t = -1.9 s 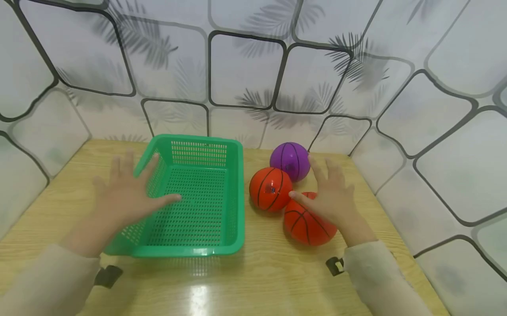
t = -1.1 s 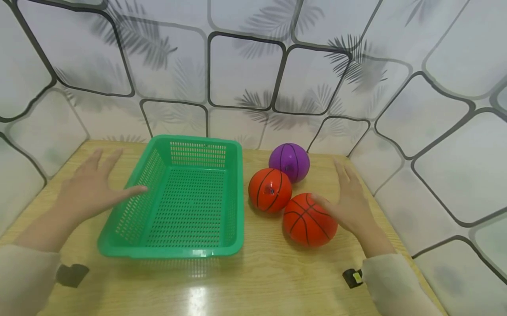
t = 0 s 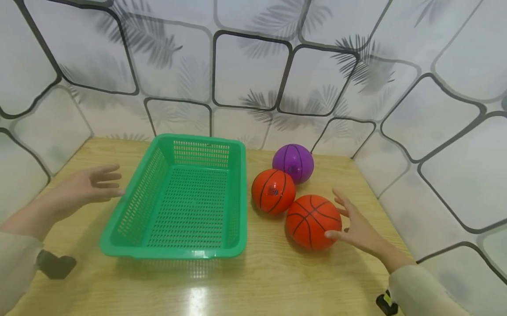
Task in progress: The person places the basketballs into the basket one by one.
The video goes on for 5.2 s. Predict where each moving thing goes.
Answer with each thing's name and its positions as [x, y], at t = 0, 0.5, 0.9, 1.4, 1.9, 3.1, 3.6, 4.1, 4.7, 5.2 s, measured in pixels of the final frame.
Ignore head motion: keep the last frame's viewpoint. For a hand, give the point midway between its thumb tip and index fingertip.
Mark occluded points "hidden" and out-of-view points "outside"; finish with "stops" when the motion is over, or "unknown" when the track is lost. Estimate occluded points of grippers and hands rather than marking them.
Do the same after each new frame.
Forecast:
orange toy basketball: [314, 223] [314, 223] [314, 222] [314, 222] [324, 208] [284, 162] [244, 149] [208, 132] [188, 133] [185, 148]
left hand: [121, 178] [128, 182] [132, 184] stops
right hand: [328, 210] [325, 215] [322, 217] [322, 217] [335, 203] [296, 160] [257, 145] [220, 128] [196, 128] [190, 142]

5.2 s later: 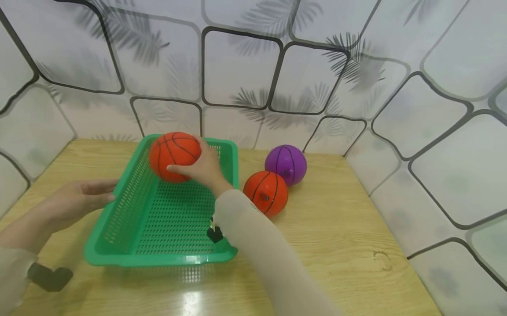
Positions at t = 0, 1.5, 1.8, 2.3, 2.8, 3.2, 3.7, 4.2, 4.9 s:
orange toy basketball: [176, 157] [172, 170] stops
purple toy basketball: [286, 165] [286, 165] [286, 165] [286, 165] [286, 165] [286, 165] [284, 165] [286, 165] [294, 158]
right hand: [180, 150] [189, 147] [200, 139] [234, 129] [265, 134] [282, 143] [289, 156] [290, 160] [298, 154]

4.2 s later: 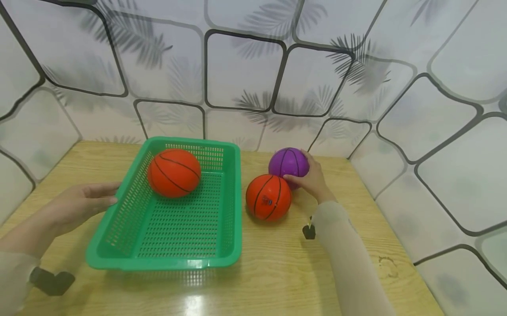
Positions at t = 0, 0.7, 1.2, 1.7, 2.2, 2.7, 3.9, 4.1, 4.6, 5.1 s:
purple toy basketball: [289, 168] [297, 161] [297, 143] [275, 138] [244, 141] [205, 152] [152, 215] [152, 221] [152, 226] [154, 226]
right hand: [293, 163] [302, 157] [303, 140] [283, 136] [254, 138] [215, 148] [155, 211] [154, 215] [153, 222] [157, 218]

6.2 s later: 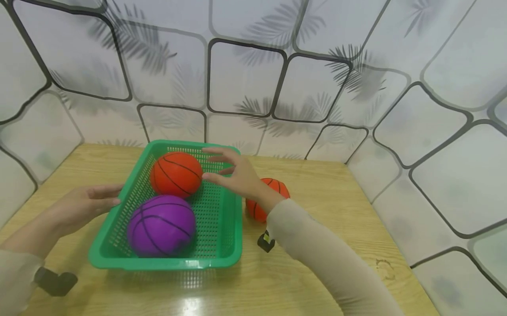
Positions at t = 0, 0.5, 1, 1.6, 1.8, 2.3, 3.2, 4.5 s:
orange toy basketball with logo: [268, 200] [268, 200] [268, 200] [268, 200] [268, 200] [268, 202] [275, 186] [223, 175]
right hand: [203, 163] [240, 154] [265, 167] [273, 184] [274, 189] [273, 196] [280, 179] [227, 168]

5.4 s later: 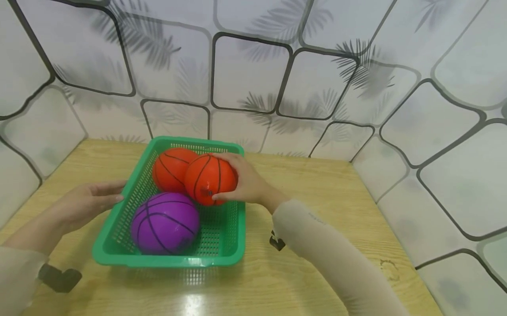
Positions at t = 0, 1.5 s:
right hand: [212, 176] [226, 189]

